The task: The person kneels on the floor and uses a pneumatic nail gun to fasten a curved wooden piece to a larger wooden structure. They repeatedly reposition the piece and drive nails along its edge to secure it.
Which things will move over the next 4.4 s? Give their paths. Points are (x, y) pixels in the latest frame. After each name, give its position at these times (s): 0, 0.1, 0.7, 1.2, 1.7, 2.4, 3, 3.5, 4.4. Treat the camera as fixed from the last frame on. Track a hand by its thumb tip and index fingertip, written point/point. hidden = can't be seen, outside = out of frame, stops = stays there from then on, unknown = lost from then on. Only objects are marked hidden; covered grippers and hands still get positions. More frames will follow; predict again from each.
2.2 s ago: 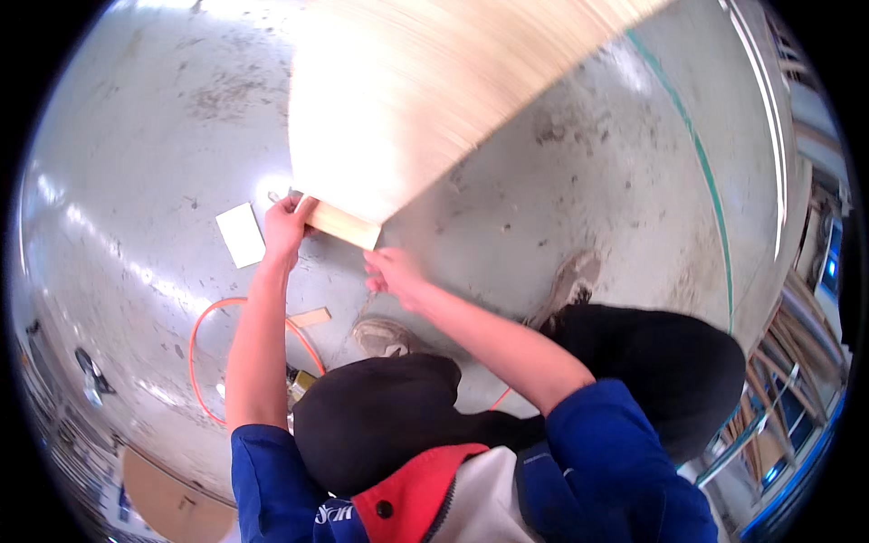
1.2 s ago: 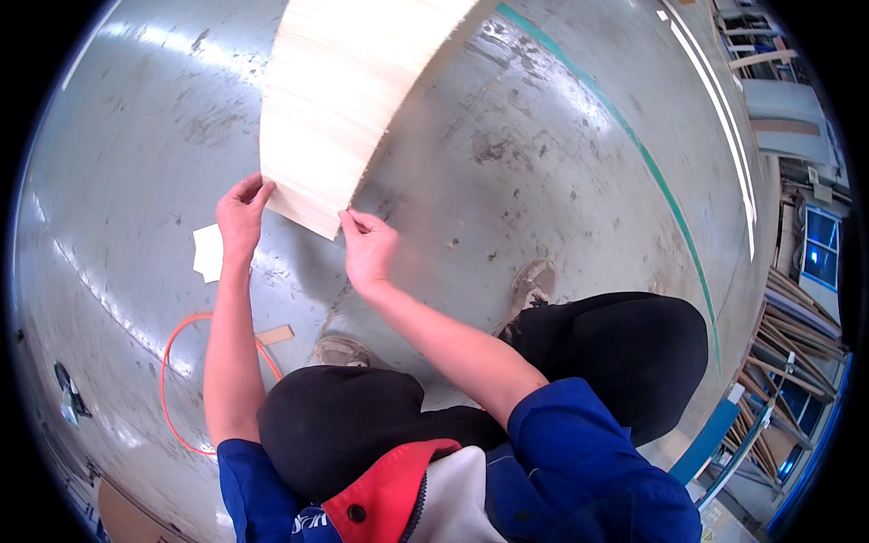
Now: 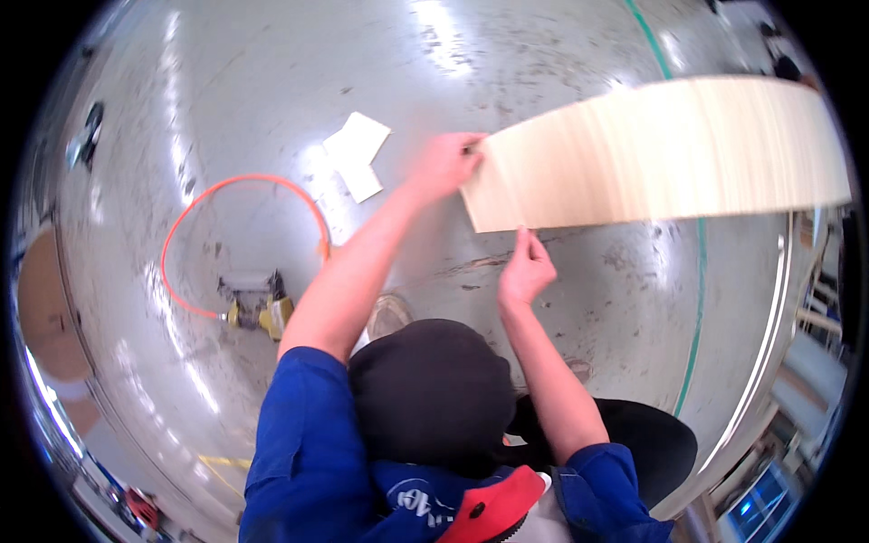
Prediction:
curved light plywood sheet: (659, 152) (650, 157) (724, 101) stops
yellow pneumatic nail gun with orange hose: (261, 310) (261, 310) (268, 307) (396, 256) (440, 177) (526, 179) (524, 192) (488, 173) (321, 228)
left hand: (481, 158)/(483, 138) (480, 172)/(478, 133) (264, 325)/(262, 311) (400, 285)/(389, 275) (374, 270)/(372, 245) (392, 277)/(388, 259) (383, 275)/(369, 270) (355, 184)/(356, 176) (327, 250)/(314, 226)
right hand: (524, 227)/(524, 228) (525, 230)/(527, 227) (454, 280)/(457, 283) (376, 290)/(381, 267) (433, 170)/(418, 156) (546, 141)/(507, 112) (567, 141)/(539, 96) (502, 163)/(474, 125) (574, 160)/(568, 156)

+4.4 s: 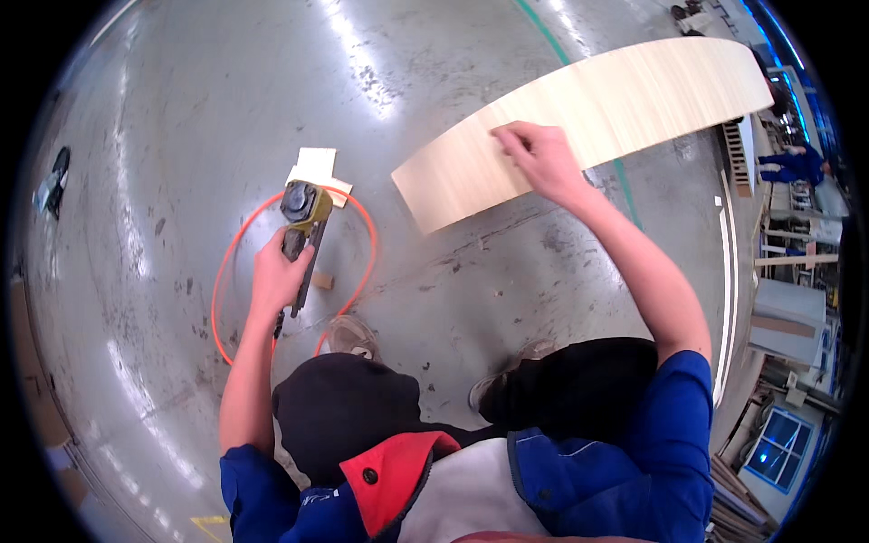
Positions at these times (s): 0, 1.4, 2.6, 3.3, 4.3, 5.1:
curved light plywood sheet: (591, 111) (591, 111) (633, 102) (576, 114) (656, 100) (567, 128)
yellow pneumatic nail gun with orange hose: (304, 228) (253, 273) hidden (244, 165) stops
left hand: (309, 249)/(295, 232) (255, 306)/(248, 294) (436, 127)/(442, 125) (428, 153)/(428, 143) (421, 150)/(432, 127) (412, 171)/(414, 155)
right hand: (499, 136)/(495, 137) (505, 142)/(518, 139) (559, 186)/(578, 197) (569, 191)/(586, 210) (605, 209)/(625, 229) (582, 198)/(598, 211)

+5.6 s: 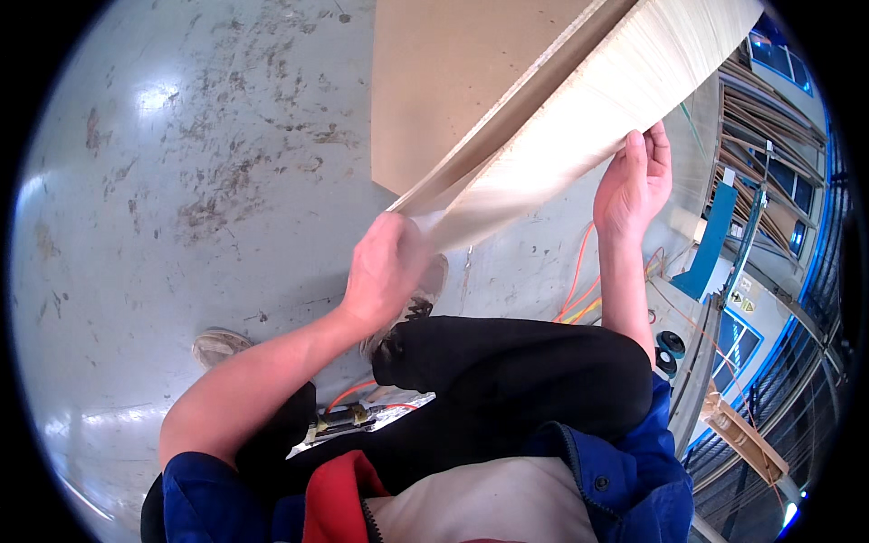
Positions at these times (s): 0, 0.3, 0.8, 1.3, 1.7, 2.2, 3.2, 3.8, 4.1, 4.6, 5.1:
curved light plywood sheet: (597, 95) (572, 102) (526, 94) (517, 110) (492, 127) (585, 94) (616, 20) (602, 33) (603, 50) (593, 64) (601, 72)
yellow pneumatic nail gun with orange hose: (342, 422) (342, 422) (342, 422) (342, 422) (342, 422) (342, 422) (312, 415) (338, 318) (422, 268) (424, 261) (432, 263)
left hand: (423, 245)/(407, 239) (413, 232)/(398, 225) (399, 211)/(387, 207) (392, 208)/(387, 205) (384, 214)/(377, 207) (387, 223)/(380, 213) (329, 402)/(317, 419) (342, 364)/(319, 322) (412, 315)/(402, 268) (409, 312)/(399, 266) (420, 315)/(403, 270)
right hand: (634, 133)/(648, 114) (617, 133)/(633, 116) (541, 159)/(551, 144) (524, 169)/(531, 155) (495, 180)/(517, 157) (459, 200)/(473, 177) (464, 184)/(476, 161) (459, 190)/(468, 168) (462, 195)/(467, 173) stops

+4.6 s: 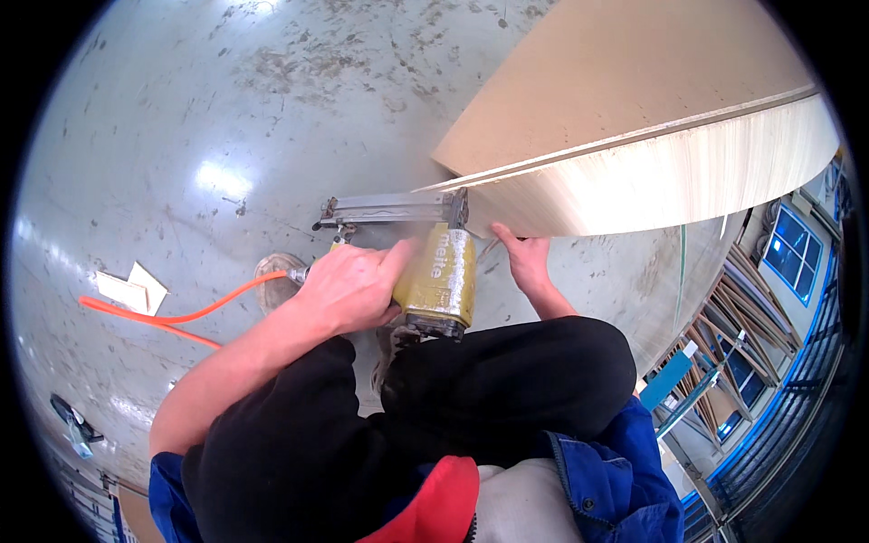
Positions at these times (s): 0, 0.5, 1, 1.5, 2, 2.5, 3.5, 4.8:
curved light plywood sheet: (659, 176) (661, 185) (664, 185) (662, 182) (668, 169) (706, 163) (735, 154) (725, 132)
yellow pneumatic nail gun with orange hose: (418, 265) (426, 271) (427, 271) (429, 270) (414, 278) (435, 264) (477, 262) (528, 189)
right hand: (492, 225)/(507, 208) (494, 228)/(507, 214) (493, 227)/(505, 213) (492, 226)/(504, 213) (490, 226)/(501, 212) (646, 218)/(680, 212) (572, 163)/(598, 139) (574, 144)/(680, 106)

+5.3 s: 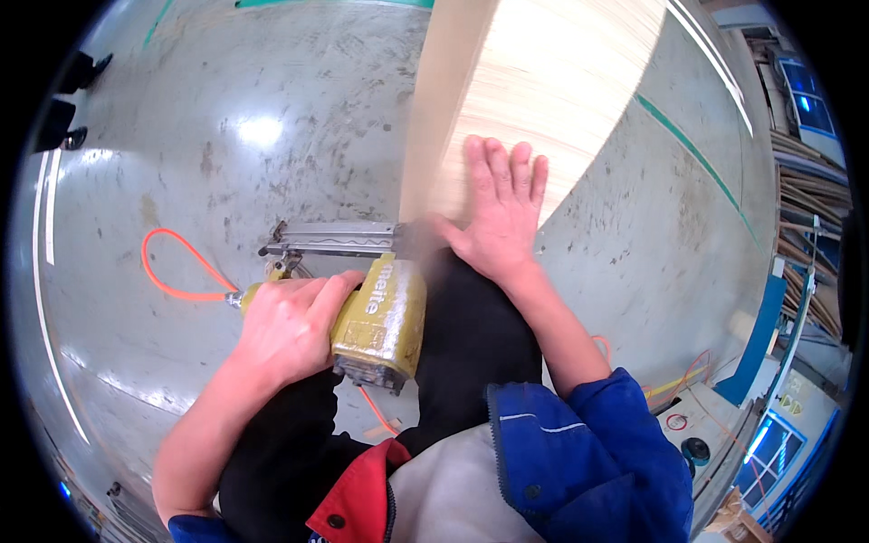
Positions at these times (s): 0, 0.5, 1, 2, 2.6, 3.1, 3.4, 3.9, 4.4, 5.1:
curved light plywood sheet: (557, 81) (588, 32) (573, 55) (585, 28) (575, 5) (587, 20) (590, 30) (577, 60) (585, 23) (573, 43)
yellow pneumatic nail gun with orange hose: (367, 301) (376, 267) (404, 244) (338, 178) (347, 161) (288, 196) (289, 195) (325, 175) (407, 235) (406, 235)
left hand: (342, 312)/(354, 274) (343, 278)/(354, 232) (377, 255)/(387, 203) (325, 223)/(329, 179) (332, 205)/(334, 175) (285, 218)/(277, 191) (284, 216)/(276, 192) (313, 221)/(310, 165) (373, 262)/(396, 187) (388, 268)/(390, 186)
right hand: (431, 217)/(469, 142) (467, 157)/(515, 79) (457, 165)/(486, 81) (481, 91)/(576, 24) unknown

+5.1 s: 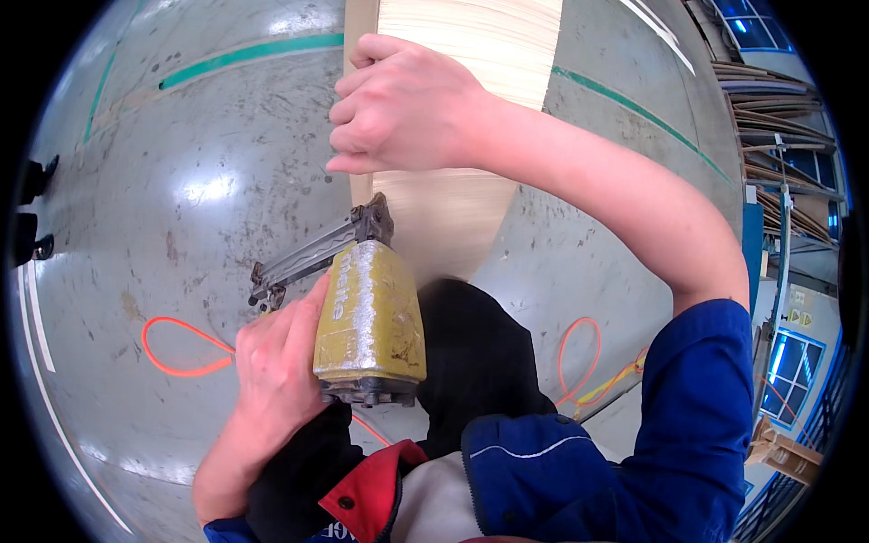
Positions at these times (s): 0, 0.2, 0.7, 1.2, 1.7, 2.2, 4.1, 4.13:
curved light plywood sheet: (468, 75) (465, 75) (459, 68) outside outside hidden hidden hidden
yellow pneumatic nail gun with orange hose: (357, 310) (358, 310) (351, 305) (207, 410) (254, 368) (256, 339) (294, 353) (295, 354)
left hand: (351, 339)/(331, 273) (350, 342)/(329, 273) (349, 347)/(324, 277) (218, 453)/(191, 418) (256, 413)/(238, 392) (255, 376)/(242, 356) (283, 392)/(266, 373) (286, 393)/(267, 374)
right hand: (343, 167)/(389, 139) (340, 169)/(388, 141) (336, 167)/(381, 142) (339, 193)/(308, 143) (362, 123)/(372, 77) unknown

